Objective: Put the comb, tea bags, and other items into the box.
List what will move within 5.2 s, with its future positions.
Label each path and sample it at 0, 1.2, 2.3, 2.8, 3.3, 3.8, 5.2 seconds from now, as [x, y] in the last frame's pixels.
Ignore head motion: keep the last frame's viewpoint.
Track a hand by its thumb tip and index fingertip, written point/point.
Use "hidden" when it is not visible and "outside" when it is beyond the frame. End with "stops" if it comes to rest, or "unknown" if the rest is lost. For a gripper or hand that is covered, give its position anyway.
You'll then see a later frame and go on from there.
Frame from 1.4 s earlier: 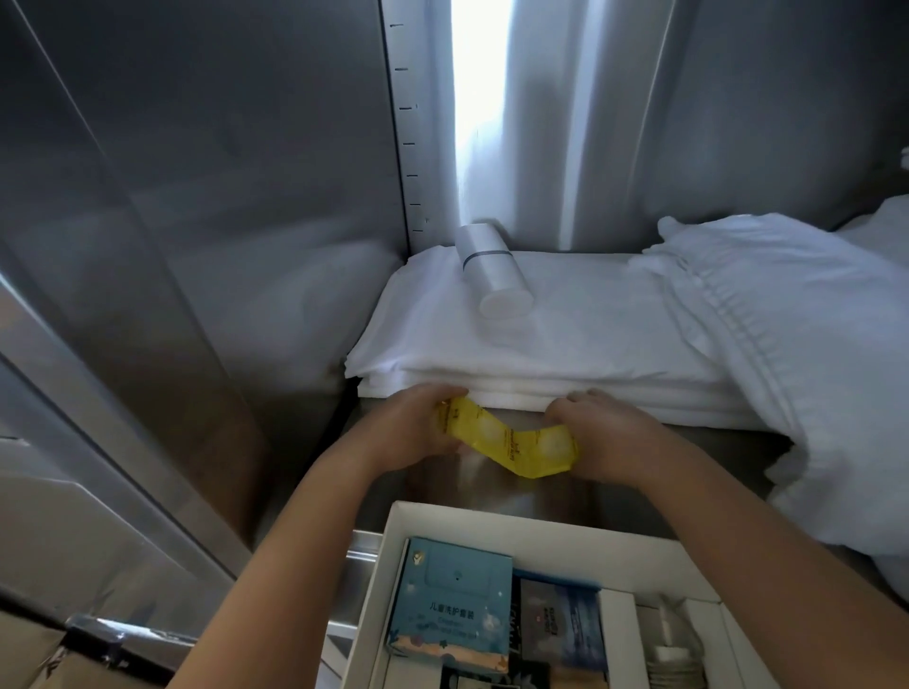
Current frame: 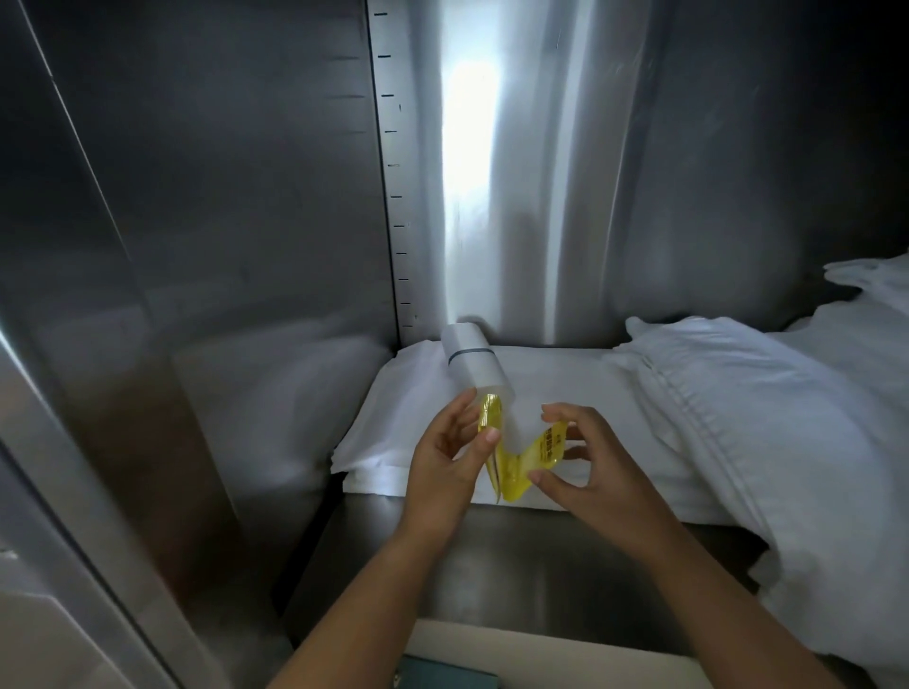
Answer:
yellow and white sachet strip: [518, 457] [515, 464] [540, 456] [536, 447] [526, 460] [524, 464] [524, 512]
left hand: [494, 432]/[479, 391] [516, 450]/[509, 437] [529, 465]/[517, 420] [516, 449]/[498, 407] [508, 445]/[504, 425] [511, 442]/[506, 433] [493, 510]/[483, 467]
right hand: [527, 472]/[541, 409] [522, 462]/[526, 431] [536, 456]/[566, 448] [543, 441]/[569, 439] [528, 484]/[520, 416] [519, 498]/[527, 426] [519, 557]/[512, 467]

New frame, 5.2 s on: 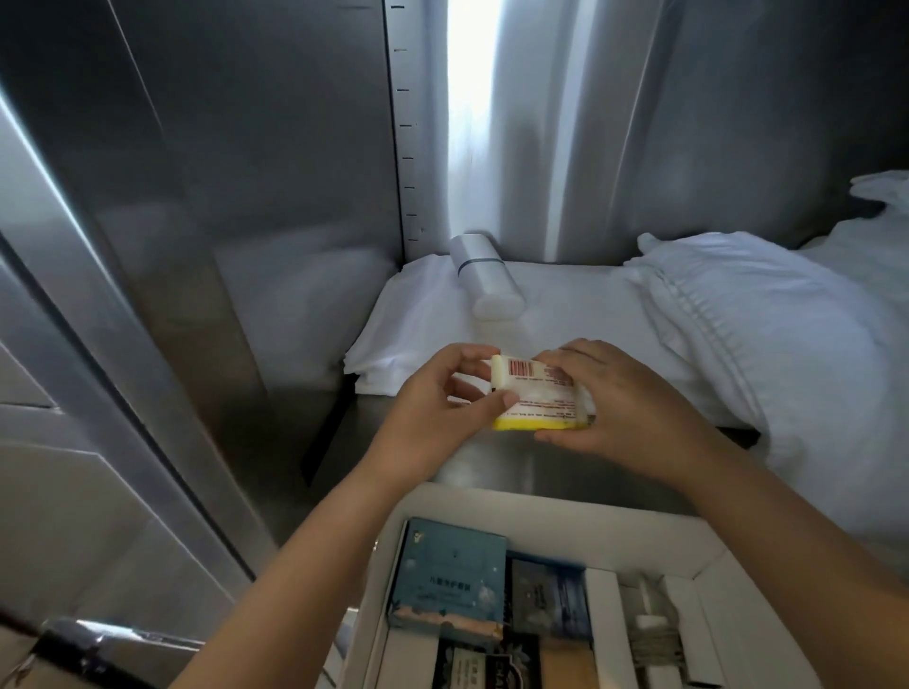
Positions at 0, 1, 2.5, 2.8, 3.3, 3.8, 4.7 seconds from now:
yellow and white sachet strip: [540, 393] [575, 594] [548, 604] [549, 598] stops
left hand: [511, 392]/[500, 354] [462, 499]/[481, 481] [456, 497]/[480, 480] stops
right hand: [532, 435]/[528, 358] [567, 648]/[536, 542] [586, 671]/[533, 623] [582, 656]/[528, 600] [579, 653]/[525, 592] [536, 392]/[519, 366] [483, 325]/[489, 287]

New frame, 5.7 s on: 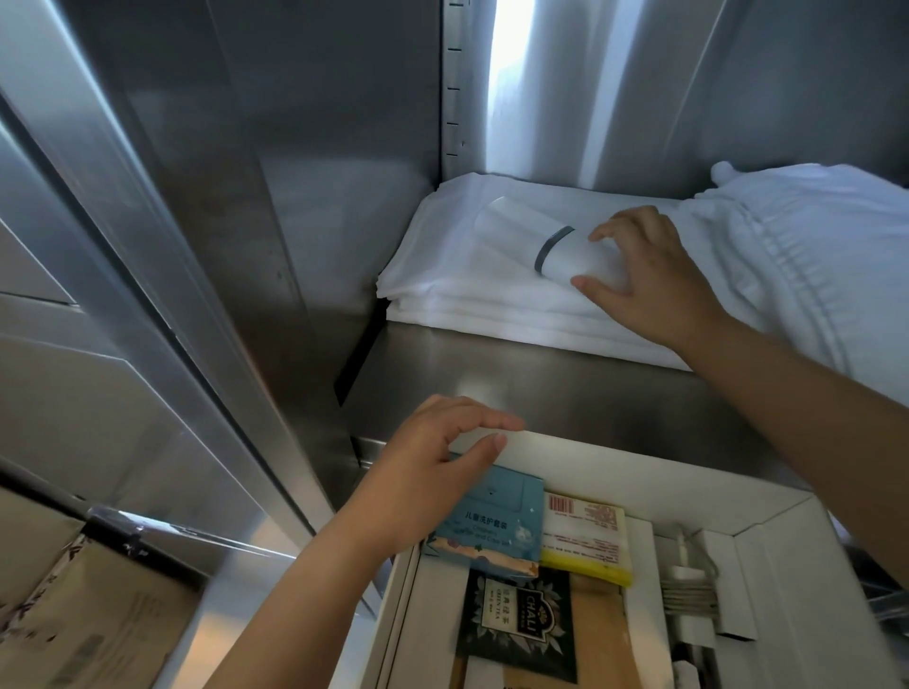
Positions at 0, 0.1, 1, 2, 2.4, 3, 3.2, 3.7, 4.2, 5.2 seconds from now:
white cylindrical case with gray band: [557, 253] [556, 252] [565, 268] [673, 452] [644, 579] outside outside outside outside outside
left hand: [503, 434]/[530, 421] [503, 434]/[530, 421] [504, 433]/[532, 422] [500, 433]/[527, 424] [491, 420]/[524, 422] [497, 423]/[524, 422] [497, 424]/[524, 421] [505, 432]/[525, 425] [505, 420]/[524, 421] [504, 424]/[523, 426]
right hand: [577, 282]/[593, 240] [558, 277]/[574, 226] [571, 292]/[574, 235] [706, 529]/[677, 427] [691, 667]/[631, 535] outside/[503, 652] outside/[497, 665] outside/[493, 675] [670, 606]/[662, 476] outside

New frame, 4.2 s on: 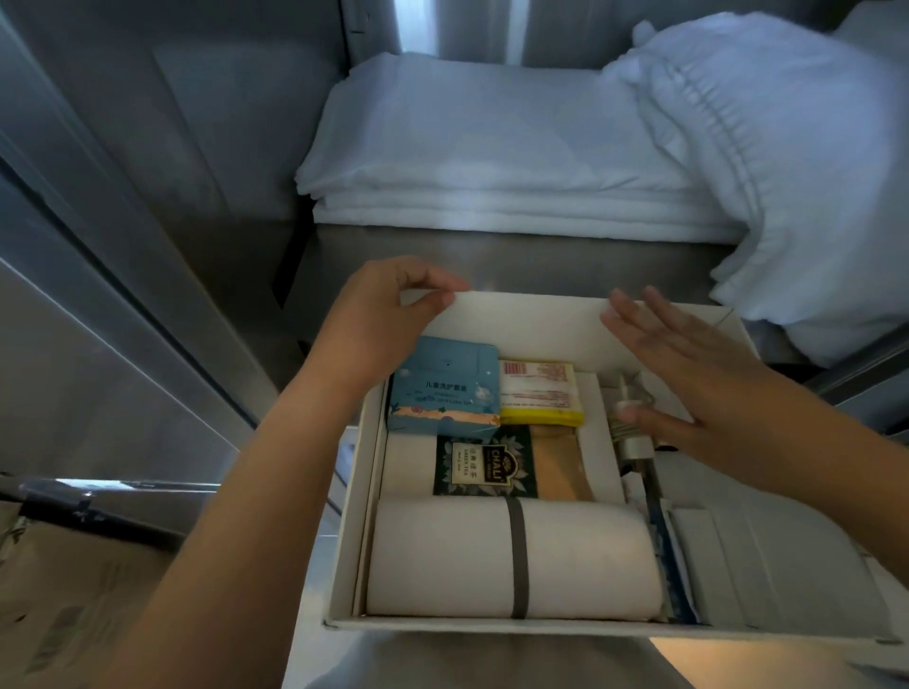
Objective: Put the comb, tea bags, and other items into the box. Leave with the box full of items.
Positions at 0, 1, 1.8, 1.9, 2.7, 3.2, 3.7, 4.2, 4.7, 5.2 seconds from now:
open white storage box: [571, 472] [571, 472] [592, 544] [585, 543] [603, 541] outside hidden hidden hidden hidden
left hand: [453, 287]/[471, 282] [453, 292]/[471, 287] [391, 590]/[363, 447] [442, 687]/[372, 470] [500, 683]/[381, 521] outside unknown
right hand: [618, 416]/[604, 310] [806, 655]/[779, 457] [737, 649]/[843, 493] [732, 635]/[843, 503] [769, 652]/[848, 507] outside/[676, 549] unknown

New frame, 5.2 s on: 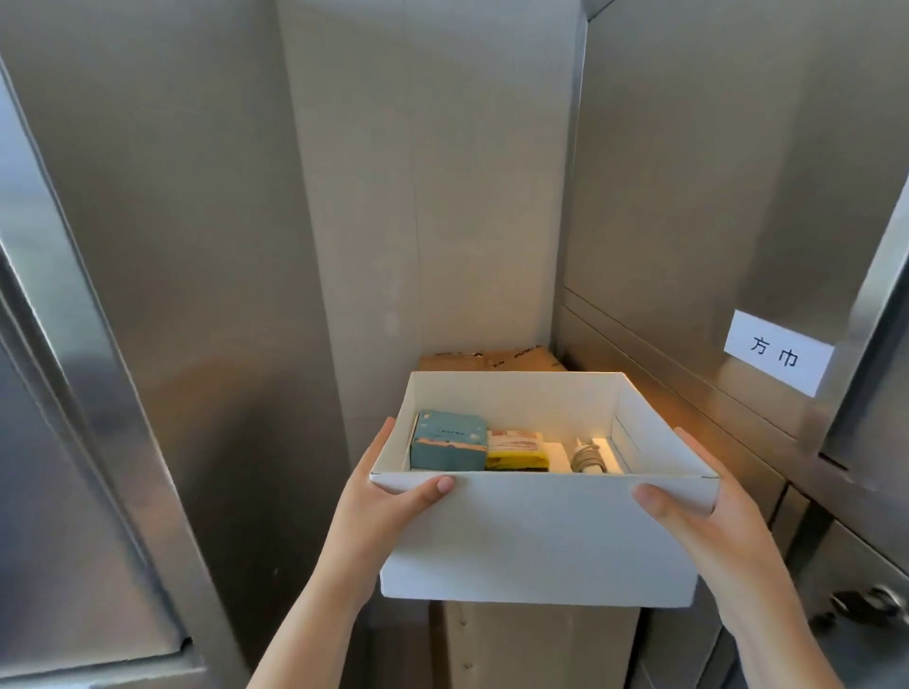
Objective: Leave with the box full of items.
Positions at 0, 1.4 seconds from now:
open white storage box: [537, 486] [499, 366]
left hand: [452, 479]/[405, 413] [453, 361]/[437, 337]
right hand: [659, 511]/[669, 421] [548, 356]/[577, 333]

